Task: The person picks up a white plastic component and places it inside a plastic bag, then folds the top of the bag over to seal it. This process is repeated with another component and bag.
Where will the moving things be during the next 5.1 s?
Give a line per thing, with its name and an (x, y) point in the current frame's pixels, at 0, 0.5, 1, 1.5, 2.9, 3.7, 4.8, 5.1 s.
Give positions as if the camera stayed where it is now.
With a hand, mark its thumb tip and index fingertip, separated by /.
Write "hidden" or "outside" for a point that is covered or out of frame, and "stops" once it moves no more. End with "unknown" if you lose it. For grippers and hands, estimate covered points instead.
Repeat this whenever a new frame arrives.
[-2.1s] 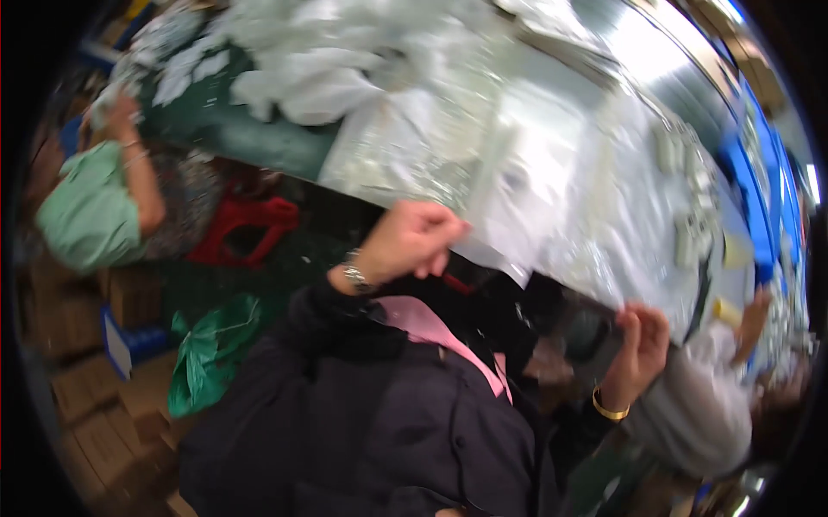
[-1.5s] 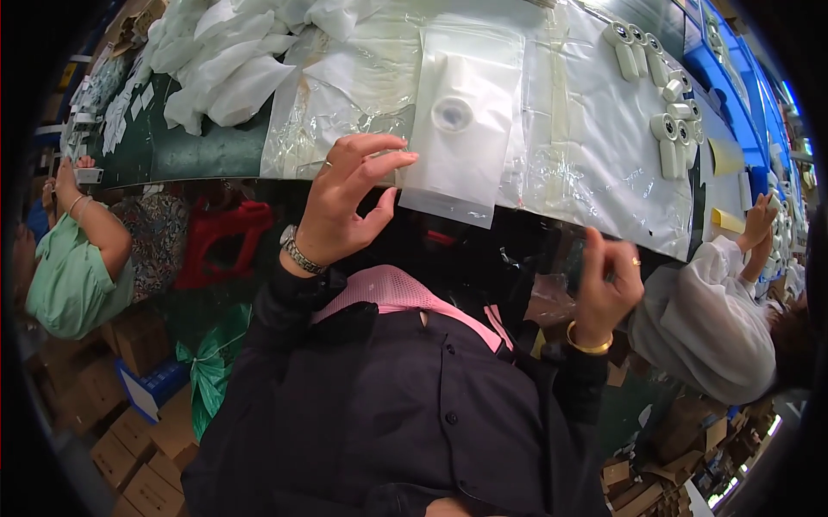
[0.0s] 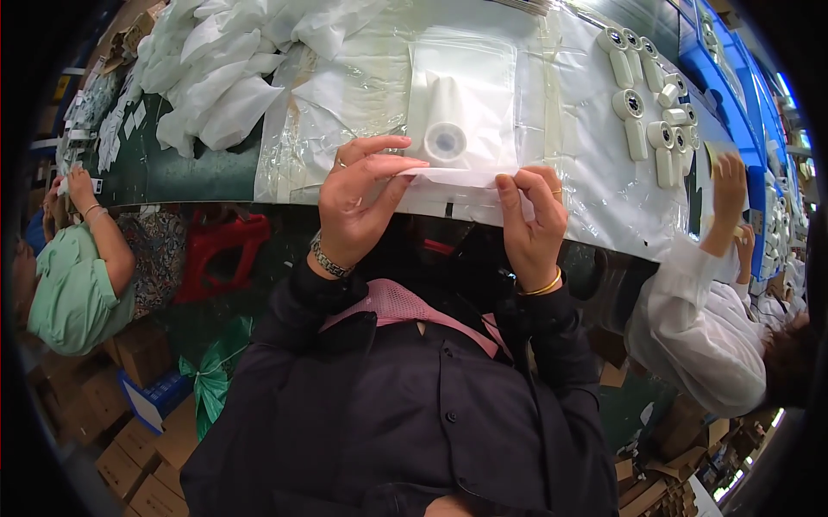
translucent bag containing a white mini fan: (449, 136) (458, 139) (461, 138) (449, 129) (178, 148) (175, 160) stops
white handheld mini fan: (633, 121) (633, 121) (633, 121) (633, 121) (633, 121) (633, 121) (601, 136) (601, 152)
left hand: (408, 174)/(415, 169) (425, 135)/(408, 156) (430, 133)/(409, 133) (453, 155)/(421, 109) (209, 148)/(177, 159) (392, 166)/(395, 151) (378, 133)/(376, 124) (379, 131)/(376, 122)
right hand: (500, 179)/(505, 179) (488, 158)/(495, 173) (485, 164)/(496, 177) (511, 159)/(517, 154) (512, 161)/(515, 158) (548, 173)/(549, 156) (543, 138)/(569, 139) (553, 153)/(580, 143)

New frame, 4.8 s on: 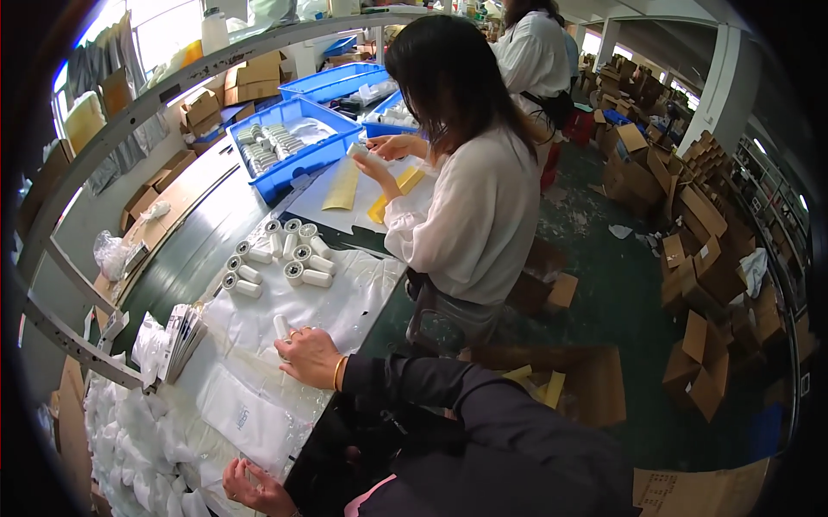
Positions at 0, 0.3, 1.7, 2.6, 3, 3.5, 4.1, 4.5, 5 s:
white handheld mini fan: (283, 332) (287, 348) (237, 404) (245, 459) (250, 464) (252, 457) (245, 444) (238, 437) (221, 425)
left hand: (247, 465)/(241, 463) (246, 465)/(240, 463) outside (278, 451)/(271, 448) (270, 446)/(268, 446) (268, 442)/(264, 444) (275, 444)/(268, 444) (286, 441)/(248, 422) (270, 457)/(235, 440)
right hand: (284, 369)/(288, 350) (287, 373)/(285, 350) (323, 335)/(284, 351) (319, 452)/(290, 423) (327, 456)/(296, 429) (316, 456)/(288, 430) (293, 442)/(271, 421) (294, 427)/(276, 412) (299, 427)/(285, 416)

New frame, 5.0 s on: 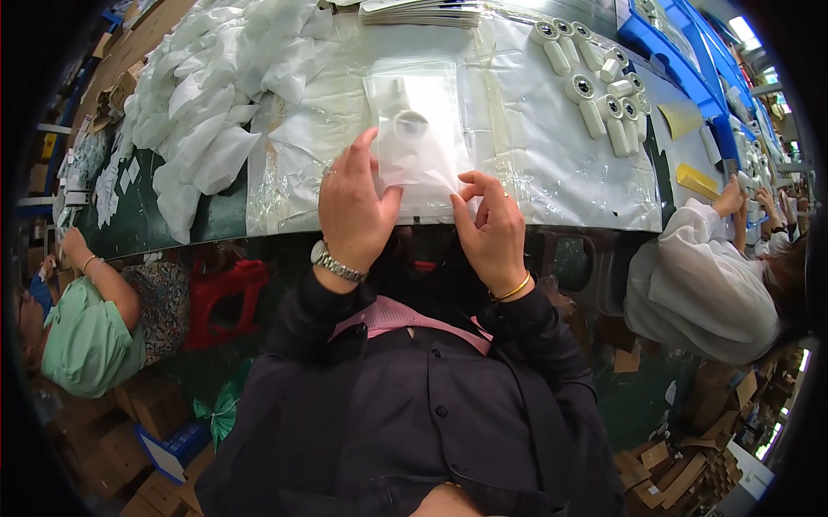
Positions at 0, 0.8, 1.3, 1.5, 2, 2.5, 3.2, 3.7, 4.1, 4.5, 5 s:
white handheld mini fan: (408, 111) (409, 120) (399, 122) (396, 116) (384, 130) (404, 133) (403, 141) (404, 146) stops
translucent plastic bag with logo: (417, 142) (414, 147) (414, 142) (408, 138) (397, 148) (411, 164) (410, 169) (415, 152) stops
left hand: (386, 184)/(379, 133) (387, 195)/(389, 211) (361, 195)/(362, 214) (359, 187)/(356, 206) (352, 188)/(352, 206) (363, 212)/(364, 224) (362, 226)/(384, 206) (380, 184)/(374, 186) (382, 158)/(373, 168) (381, 156)/(370, 170) (381, 151)/(360, 141)
right hand: (455, 199)/(462, 177) (421, 210)/(424, 204) (377, 214)/(390, 211) (378, 207)/(390, 203) (380, 226)/(386, 215) (527, 212)/(528, 204) (462, 215)/(447, 208) (448, 186)/(453, 181) (442, 165)/(451, 174) (439, 166)/(448, 180) (446, 165)/(456, 173)

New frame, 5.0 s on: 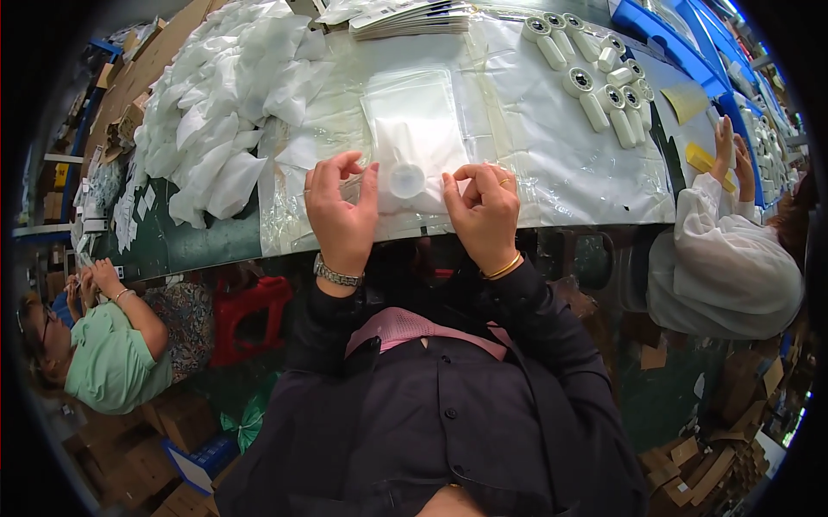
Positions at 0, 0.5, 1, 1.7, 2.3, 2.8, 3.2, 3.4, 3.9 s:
white handheld mini fan: (405, 165) (410, 168) (219, 207) hidden hidden hidden hidden hidden hidden
translucent plastic bag with logo: (414, 165) (409, 165) (204, 211) (206, 222) (203, 239) stops
white handheld mini fan: (585, 97) (585, 97) (585, 97) (585, 97) (584, 98) (505, 154) (407, 186) (417, 179) (444, 182)
left hand: (382, 168)/(361, 160) (420, 183)/(388, 152) (232, 214)/(209, 219) (217, 224)/(195, 243) (275, 203)/(250, 197) (388, 187)/(393, 162) (378, 184)/(399, 162) (387, 184)/(399, 151) (403, 196)/(408, 162)
right hand: (448, 175)/(458, 183) (463, 173)/(469, 174) (461, 171)/(469, 173) (451, 175)/(457, 177) (587, 121)/(605, 113) (535, 164)/(529, 143) (441, 206)/(450, 170) (416, 232)/(422, 192) (429, 227)/(444, 183)

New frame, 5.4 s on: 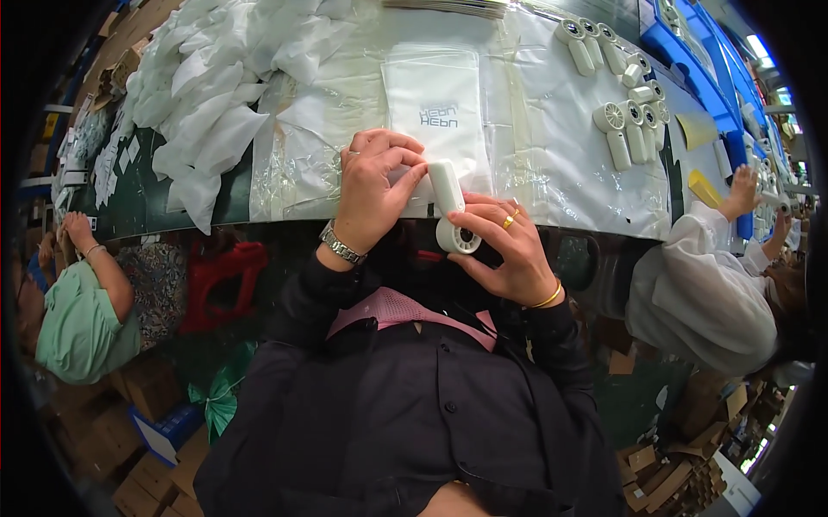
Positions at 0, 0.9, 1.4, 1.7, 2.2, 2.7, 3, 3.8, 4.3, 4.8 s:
white handheld mini fan: (452, 211) (449, 221) (445, 205) (440, 179) (434, 163) (440, 159) (418, 120) stops
translucent plastic bag with logo: (440, 132) (441, 134) (441, 134) (441, 138) (433, 143) (431, 142) (434, 130) (436, 149) stops
left hand: (424, 170)/(421, 166) (430, 165)/(426, 161) (430, 166)/(426, 158) (430, 172)/(427, 166) (429, 178)/(427, 171) (443, 189)/(438, 134) (417, 147)/(413, 91) (395, 201)/(390, 183) (402, 195)/(406, 215) (406, 195)/(411, 215)
right hand: (460, 251)/(455, 210) (463, 264)/(451, 226) (454, 245)/(448, 203) (444, 223)/(455, 183) (438, 201)/(462, 162) (459, 193)/(474, 159) (466, 192)/(474, 164) (485, 208)/(482, 186) (450, 213)/(451, 206) (427, 216)/(428, 208)

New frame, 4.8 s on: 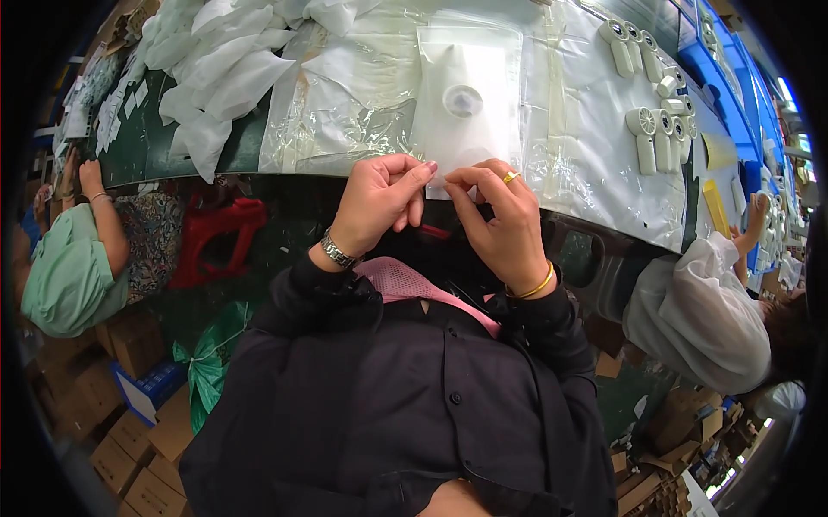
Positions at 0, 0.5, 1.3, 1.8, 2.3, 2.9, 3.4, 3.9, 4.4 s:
white handheld mini fan: (461, 89) (461, 90) (448, 99) (450, 100) (452, 103) (446, 109) (445, 112) (377, 89) hidden
translucent plastic bag with logo: (466, 119) (465, 117) (444, 134) (447, 136) (464, 113) (458, 116) (461, 117) (392, 87) (291, 61)
left hand: (431, 163)/(433, 184) (432, 167)/(432, 190) (386, 166)/(391, 181) (387, 167)/(416, 149) (416, 138)/(415, 130) (418, 100)/(409, 101) (432, 109)/(412, 77) (414, 98)/(382, 63) (297, 87)/(283, 61)
right hand: (452, 188)/(454, 179) (437, 188)/(445, 178) (589, 206)/(593, 201) (497, 186)/(491, 165) (485, 153)/(488, 149) (478, 129)/(487, 147) (494, 134)/(507, 122) (498, 135)/(505, 125) (496, 139)/(500, 130)

